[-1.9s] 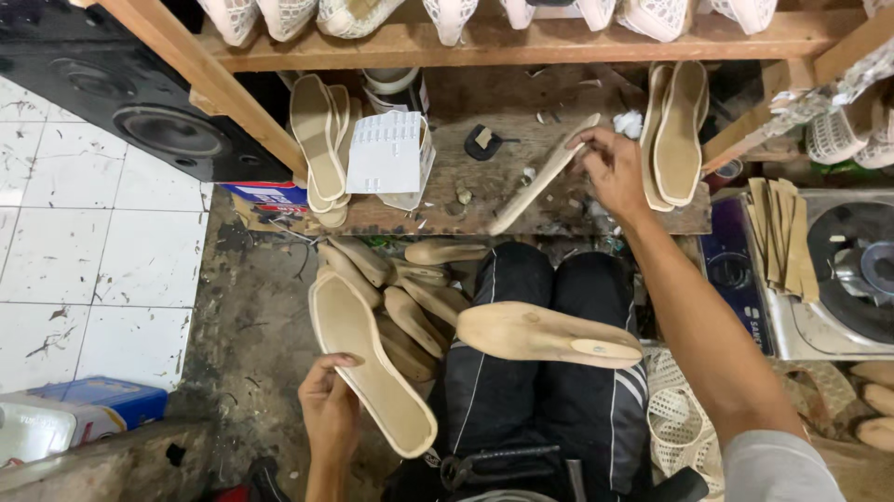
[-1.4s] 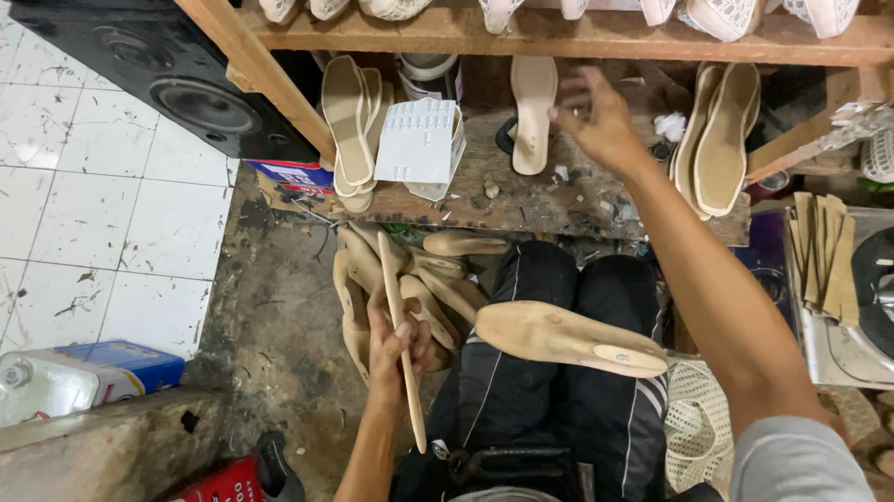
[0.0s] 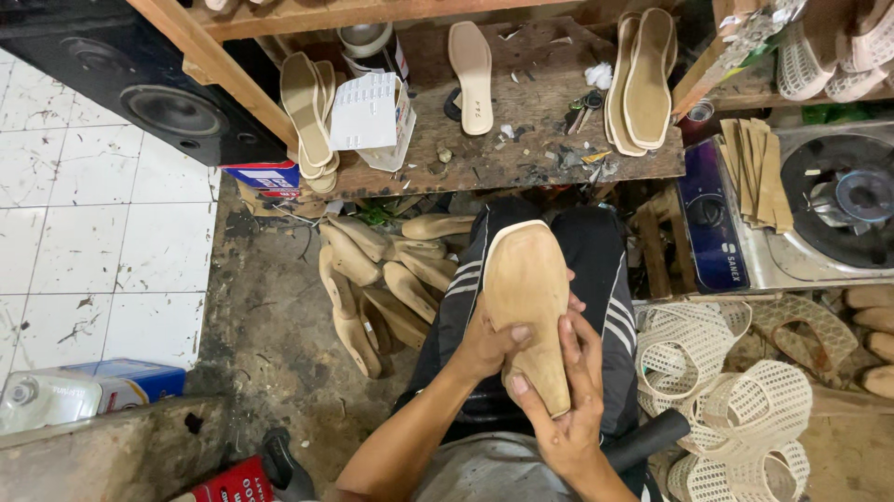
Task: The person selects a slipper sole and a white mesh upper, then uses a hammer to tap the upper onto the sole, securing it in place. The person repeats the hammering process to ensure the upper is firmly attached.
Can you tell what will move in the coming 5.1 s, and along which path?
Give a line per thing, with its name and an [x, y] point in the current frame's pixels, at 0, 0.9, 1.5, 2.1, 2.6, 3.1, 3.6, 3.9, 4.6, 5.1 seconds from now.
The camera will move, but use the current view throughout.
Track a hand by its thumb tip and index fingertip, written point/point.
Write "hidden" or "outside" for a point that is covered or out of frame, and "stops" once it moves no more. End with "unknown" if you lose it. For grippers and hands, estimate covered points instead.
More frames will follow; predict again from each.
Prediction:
tan sole with cream rim: [511, 227] hidden hidden [507, 172] [501, 173] [514, 166] [586, 240] [570, 236] [533, 234] [542, 238]
wooden shoe last: [531, 314] [500, 227] [491, 229] [528, 267] [522, 270] [534, 270] hidden hidden hidden hidden
left hand: [528, 327]/[552, 262] [455, 176]/[522, 175] [464, 198]/[521, 185] [461, 211]/[544, 189] [462, 212]/[536, 191] [516, 259]/[555, 200] [574, 271]/[639, 242] [599, 234]/[613, 191] [493, 257]/[485, 212] [494, 264]/[484, 221]
right hand: [517, 377]/[560, 316] [538, 327]/[551, 278] [545, 339]/[530, 293] [555, 377]/[541, 313] [559, 380]/[539, 317] [572, 377]/[543, 315] [632, 299]/[673, 266] [608, 288]/[595, 242] [574, 280]/[515, 239] [618, 137]/[614, 126]

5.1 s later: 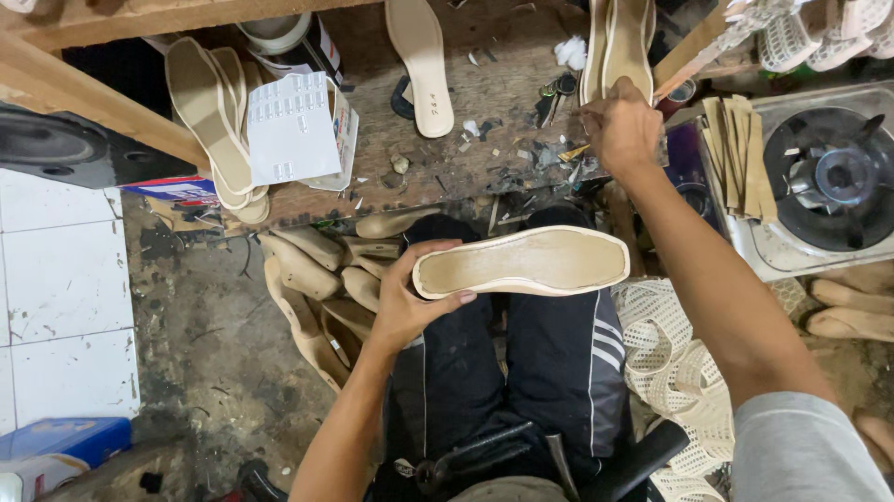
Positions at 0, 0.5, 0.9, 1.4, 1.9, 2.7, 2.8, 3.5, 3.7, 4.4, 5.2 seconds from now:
tan sole with cream rim: [521, 264] [528, 264] [598, 262] [584, 270] [592, 277] [576, 275] [578, 272] [542, 278] [565, 279] [583, 267] [568, 264]
black-handled hammer: [631, 464] [631, 464] [631, 464] [631, 464] [631, 464] [631, 464] [631, 464] [598, 458] [603, 333] [549, 315] [518, 280]
left hand: [468, 298]/[451, 246] [476, 295]/[459, 248] [495, 297]/[477, 248] [496, 303]/[483, 250] [497, 307]/[480, 255] [490, 304]/[472, 261] [490, 301]/[470, 258] [494, 306]/[481, 255] [511, 306]/[503, 254] [499, 303]/[483, 255] [496, 304]/[482, 250]
right hand: [587, 118]/[583, 106] [582, 119]/[586, 112] [512, 282]/[508, 257] [508, 296]/[515, 283] [479, 272]/[482, 265] [464, 279]/[468, 268] [455, 274]/[461, 263] [632, 473]/[614, 423] [574, 369]/[579, 349] [531, 332]/[533, 320] [519, 316]/[533, 309]

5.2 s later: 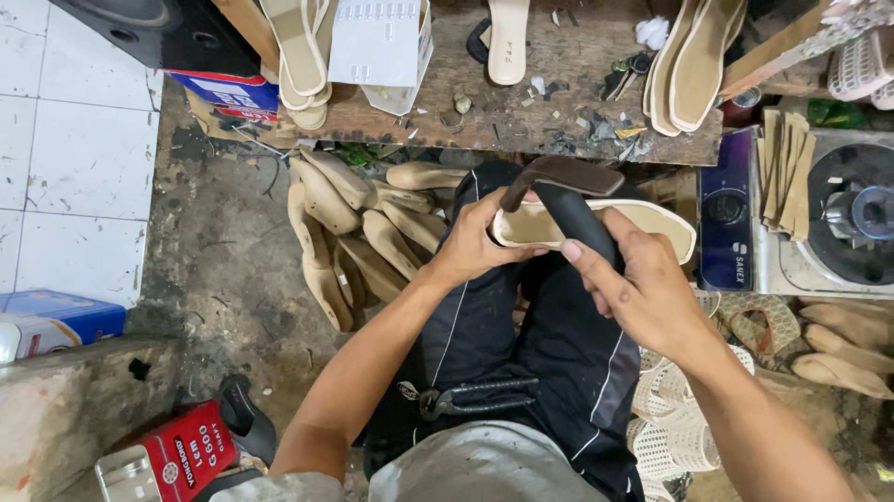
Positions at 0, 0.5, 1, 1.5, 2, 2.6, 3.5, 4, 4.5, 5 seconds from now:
tan sole with cream rim: [615, 223] [615, 227] [622, 227] [618, 225] [593, 218] [579, 83] hidden hidden [610, 275] [623, 261]
wooden shoe last: hidden hidden hidden hidden hidden [588, 215] [559, 235] [552, 244] [578, 371] [576, 256]
black-handled hammer: [576, 216] [572, 217] [572, 223] [568, 226] [623, 106] [594, 127] stops
left hand: [535, 252]/[534, 197] [533, 250]/[533, 200] [531, 248]/[528, 200] [530, 246]/[525, 198] [562, 263]/[618, 200] [613, 214]/[624, 148] [536, 147]/[590, 151] [542, 181]/[589, 164] [584, 351]/[619, 295] [490, 237]/[500, 196]
right hand: [570, 249]/[580, 251] [569, 246]/[579, 254] [566, 248]/[574, 246] [560, 243]/[571, 225] [625, 132]/[636, 96] [561, 355]/[641, 273] [559, 390]/[677, 296] [548, 386]/[620, 304] [630, 340]/[668, 256] [668, 231]/[657, 227]

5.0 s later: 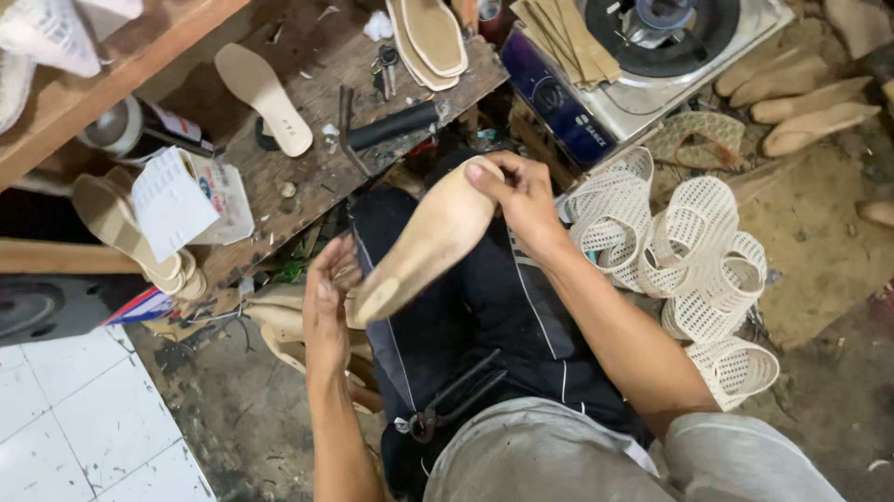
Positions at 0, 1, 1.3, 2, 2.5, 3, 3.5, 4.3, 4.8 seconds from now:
tan sole with cream rim: [455, 218] [493, 182] [488, 186] [479, 207] [473, 213] [462, 223] stops
wooden shoe last: [426, 240] [418, 228] [416, 231] [408, 247] [403, 248] [393, 252] stops
white mesh upper: [694, 230] [694, 230] [694, 230] [684, 213] [705, 198] [572, 293] [590, 336] stops
white mesh upper: [610, 230] [610, 230] [610, 230] [610, 230] [610, 230] [610, 230] [610, 230] [637, 224] [603, 254]
left hand: [346, 279]/[344, 239] [370, 290]/[340, 257] [368, 289]/[337, 257] [375, 291]/[332, 262] [372, 291]/[326, 264] [365, 296]/[321, 273] stops
right hand: [468, 171]/[467, 171] [470, 177]/[481, 180] [478, 177]/[481, 179] [686, 228]/[685, 221] [710, 238]/[707, 233] [608, 340]/[604, 330] [591, 278]/[610, 243] [633, 307]/[633, 298] [658, 286]/[662, 272]

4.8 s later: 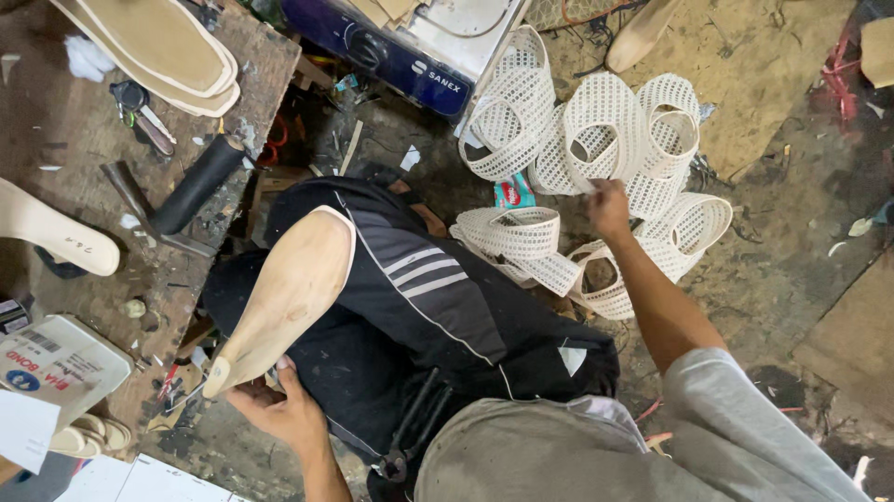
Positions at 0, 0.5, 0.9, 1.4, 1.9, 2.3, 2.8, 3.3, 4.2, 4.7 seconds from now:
white mesh upper: [605, 128] [646, 107] [636, 91] [553, 180] [444, 184] [479, 183] [484, 198] stops
white mesh upper: [508, 109] [508, 109] [508, 109] [508, 109] [508, 109] [508, 109] [507, 99] [502, 98] [543, 119] [543, 119]
white mesh upper: [556, 153] [556, 153] [556, 153] [556, 153] [556, 153] [556, 153] [556, 153] [556, 153] [595, 157] [605, 168]
left hand: [282, 361]/[225, 361] [281, 360]/[222, 362] [282, 361]/[232, 361] [282, 363]/[229, 364] [281, 366]/[227, 367] [278, 368]/[227, 369] [277, 369]/[226, 370] [280, 368]/[227, 371] [277, 366]/[221, 368] [268, 372]/[200, 393]
right hand: [587, 184]/[586, 166] [633, 184]/[637, 178] [622, 187]/[623, 182] [575, 244]/[569, 233] [519, 241]/[504, 234] [520, 229]/[529, 230] [445, 153]/[453, 139] [480, 129]/[498, 112] [639, 152]/[626, 135] [652, 166]/[632, 148]

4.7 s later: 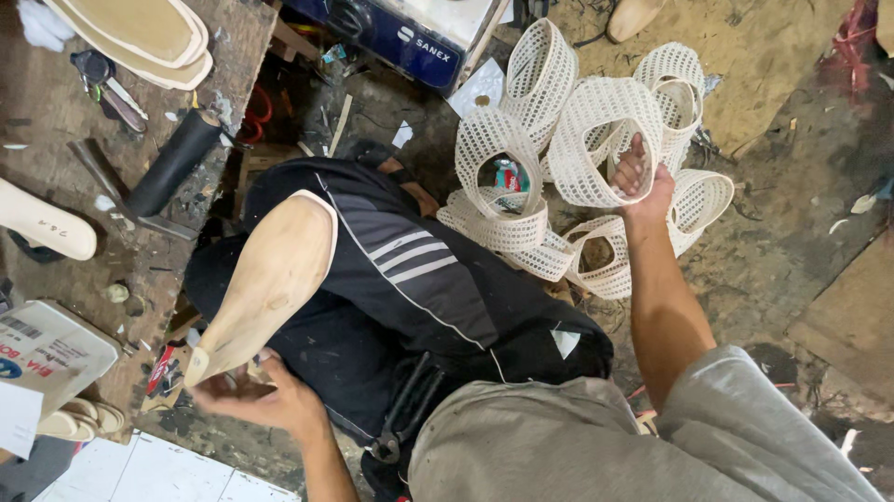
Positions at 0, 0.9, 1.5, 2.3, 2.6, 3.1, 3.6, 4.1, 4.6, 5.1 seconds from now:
white mesh upper: [538, 77] [538, 77] [538, 77] [517, 86] [520, 95] [656, 104] [619, 206] outside [755, 173] [807, 104]
white mesh upper: [603, 139] [547, 164] [586, 271] [563, 252] [556, 251] [544, 249] stops
white mesh upper: hidden [591, 122] [569, 149] [569, 171] stops
white mesh upper: hidden hidden hidden hidden hidden [544, 114] [508, 168] [500, 139] [538, 145] [527, 154]
left hand: [255, 353]/[185, 375] [524, 189]/[516, 184] [564, 291]/[567, 260] [556, 248]/[560, 221] [556, 248]/[559, 219] [500, 171]/[482, 132] [480, 147]/[492, 147] [433, 151]/[444, 136] [463, 169]/[482, 149] [454, 158]/[476, 140]
right hand: [653, 138]/[633, 118] [546, 147]/[562, 143] [585, 108]/[590, 67] [530, 110]/[518, 74] [521, 105]/[525, 93] [639, 153]/[622, 138] [670, 204]/[670, 189] outside [822, 109]/[790, 81] [830, 107]/[816, 81]

